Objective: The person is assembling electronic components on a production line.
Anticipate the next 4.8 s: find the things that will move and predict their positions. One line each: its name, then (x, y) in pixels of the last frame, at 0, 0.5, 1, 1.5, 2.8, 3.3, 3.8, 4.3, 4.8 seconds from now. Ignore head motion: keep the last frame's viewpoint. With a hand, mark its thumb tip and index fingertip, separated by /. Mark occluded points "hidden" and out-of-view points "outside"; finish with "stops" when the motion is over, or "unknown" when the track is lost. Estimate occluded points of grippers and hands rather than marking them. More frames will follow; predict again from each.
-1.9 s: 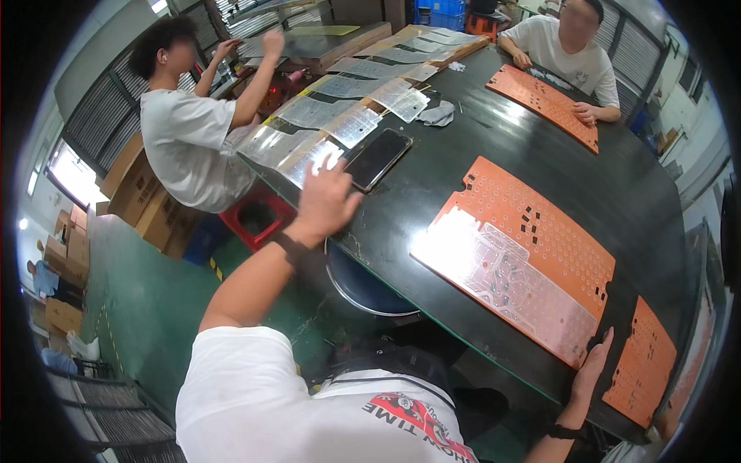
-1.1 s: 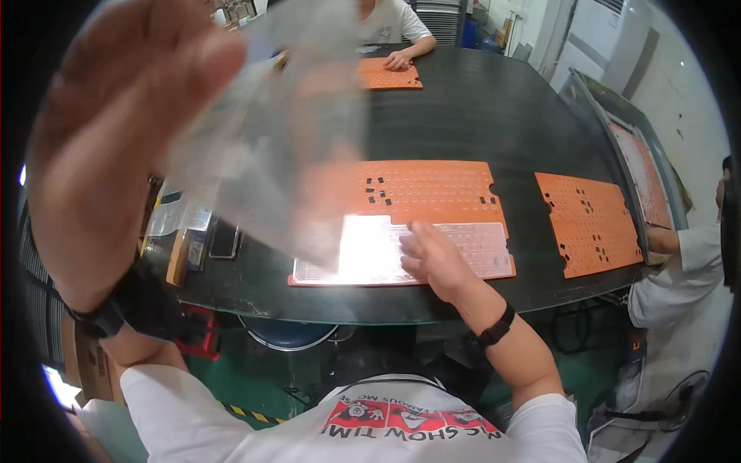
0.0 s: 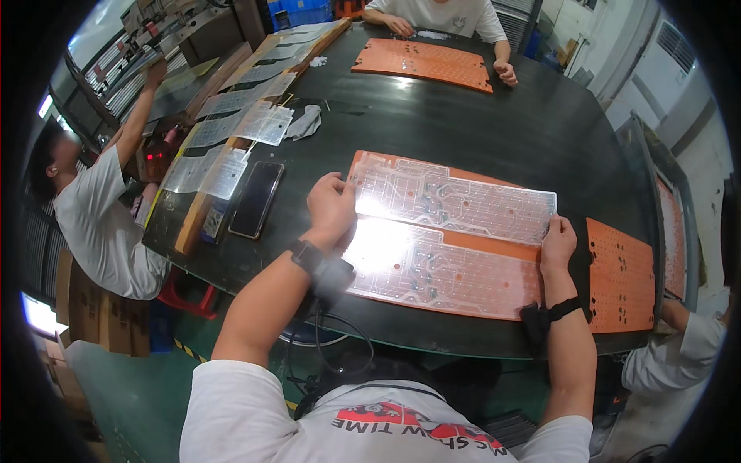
clear keyboard circuit membrane: (438, 273) (438, 273) (438, 273) (438, 273) (438, 273) (438, 273) (438, 281) (437, 284) (414, 291)
clear keyboard circuit membrane: (454, 199) (452, 201) (452, 204) (450, 206) (458, 212) stops
left hand: (351, 186)/(348, 196) (386, 221)/(372, 182) unknown
right hand: (554, 216)/(547, 221) (542, 218)/(542, 223) (543, 222)/(547, 218) (512, 246)/(527, 220) (522, 240)/(546, 214) (531, 232)/(547, 213) (516, 286)/(543, 254) (523, 281)/(551, 250) (346, 279)/(364, 276)

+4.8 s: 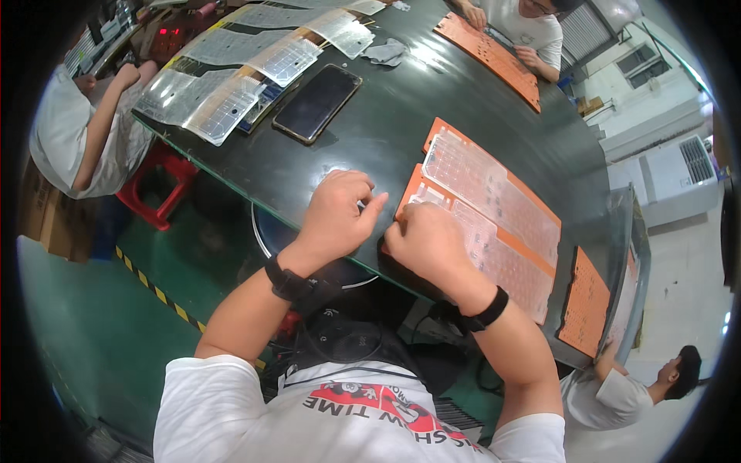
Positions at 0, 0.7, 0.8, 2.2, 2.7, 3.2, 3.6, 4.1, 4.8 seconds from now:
clear keyboard circuit membrane: (484, 255) (616, 283) (619, 295) hidden hidden hidden (651, 218) (538, 264) (544, 268)
left hand: (377, 199)/(366, 201) (524, 377)/(521, 366) (535, 386)/(532, 375) (462, 304)/(484, 279) (462, 304)/(483, 275) (483, 320)/(500, 284) (494, 328)/(513, 294) (465, 170)/(464, 121) (510, 346)/(518, 338)
right hand: (394, 225)/(407, 226) (675, 279)/(675, 287) (684, 298)/(682, 306) unknown

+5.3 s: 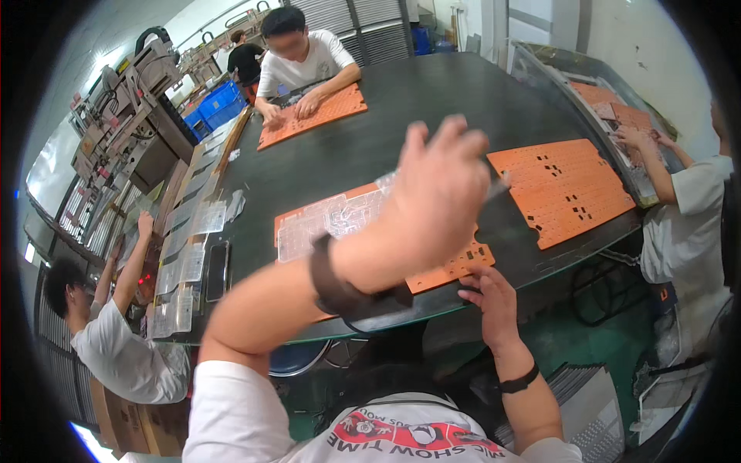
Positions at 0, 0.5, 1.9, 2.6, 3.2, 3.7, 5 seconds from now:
clear keyboard circuit membrane: (492, 189) (537, 90) (381, 271) (371, 273) (374, 278) (372, 274) (381, 283)
clear keyboard circuit membrane: (353, 214) (353, 214) (353, 214) (353, 214) (353, 214) (353, 214) (369, 212)
left hand: (470, 201)/(468, 187) outside (292, 306)/(289, 308) (361, 315)/(348, 282) (461, 284)/(432, 236) (363, 298)/(327, 257) (363, 238)/(349, 207)
right hand: (485, 277)/(471, 267) (532, 231)/(523, 224) (503, 210)/(502, 213) (440, 239)/(443, 217) (450, 244)/(472, 207) (451, 241)/(471, 201) (359, 208)/(366, 191)

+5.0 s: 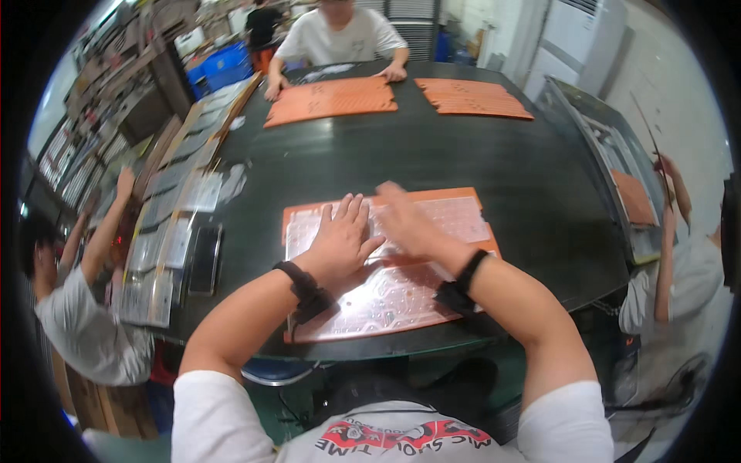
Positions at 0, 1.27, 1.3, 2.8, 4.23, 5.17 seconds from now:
clear keyboard circuit membrane: (388, 301) (384, 292) (384, 293) (655, 318) (518, 437) hidden
left hand: (376, 252)/(363, 214) (331, 353)/(302, 304) (326, 354)/(296, 306) (599, 385)/(607, 362) (487, 364)/(508, 347) (424, 431)/(427, 414)
right hand: (379, 220)/(384, 201) (349, 272)/(357, 259) (332, 283)/(342, 272) unknown

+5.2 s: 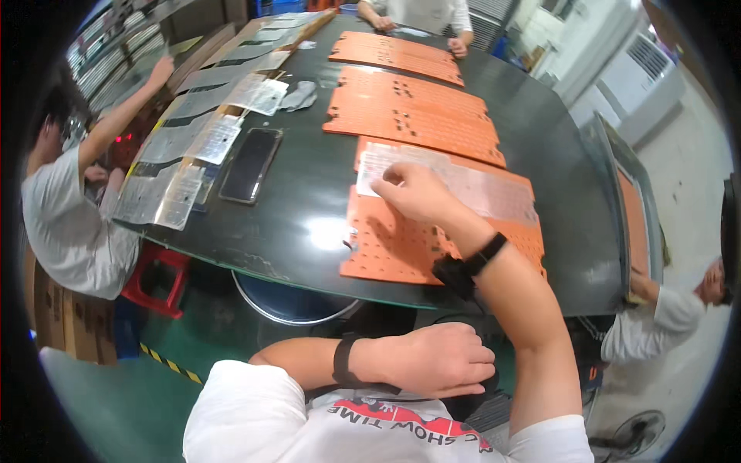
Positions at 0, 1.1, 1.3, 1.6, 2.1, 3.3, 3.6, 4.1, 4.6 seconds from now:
clear keyboard circuit membrane: (452, 185) (654, 247) (625, 375) outside (376, 454) outside hidden hidden hidden
orange perforated jig board: (446, 216) (446, 216) (446, 216) (446, 216) (446, 216) (446, 216) (446, 216) (446, 216) (498, 219)
wire rack shelf with grey liner: outside outside outside outside outside outside outside (523, 459) hidden
left hand: (474, 388)/(479, 371) (608, 317)/(608, 303) (583, 390)/(604, 363) (478, 455)/(502, 458) (391, 437)/(391, 440) (487, 428)/(508, 421) (485, 411)/(507, 403) (481, 347)/(510, 320) (409, 261)/(423, 232)
right hand: (386, 189)/(392, 185) (720, 270)/(718, 278) unknown

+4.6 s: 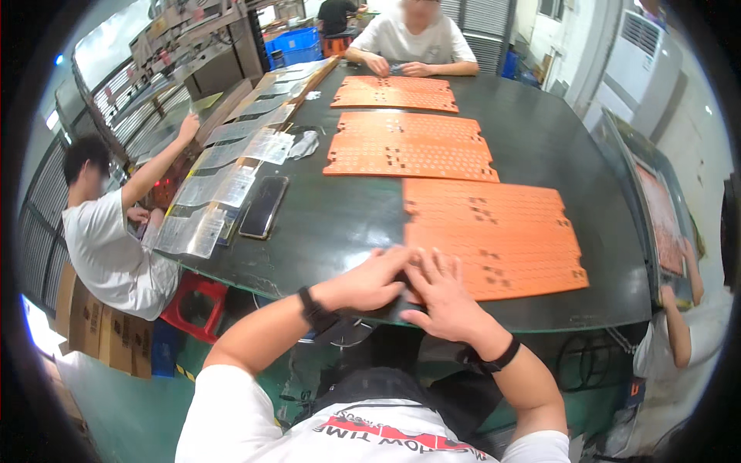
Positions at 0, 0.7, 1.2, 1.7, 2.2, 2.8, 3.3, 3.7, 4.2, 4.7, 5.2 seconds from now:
clear keyboard circuit membrane: (189, 231) (189, 231) (189, 231) (189, 220) (330, 114) (437, 208) (438, 252) stops
orange perforated jig board: (492, 237) (593, 231) stops
orange perforated jig board: (409, 144) (408, 150) (440, 221) (433, 226) stops
left hand: (400, 283)/(413, 256) (348, 178)/(338, 168) (318, 263)/(309, 249) (200, 242)/(198, 243) (267, 60)/(282, 57) (313, 204)/(318, 209) (341, 250)/(338, 252) (366, 261)/(347, 233) (368, 274)/(356, 245) stops
right hand: (408, 314)/(415, 264) (467, 189)/(488, 163) (511, 292)/(533, 246) (512, 290)/(544, 255) (468, 263)/(474, 242) (584, 259)/(576, 256) (554, 272)/(550, 273) (548, 277)/(546, 277) (535, 281)/(536, 282) (501, 284)/(516, 263) (499, 284)/(512, 265)

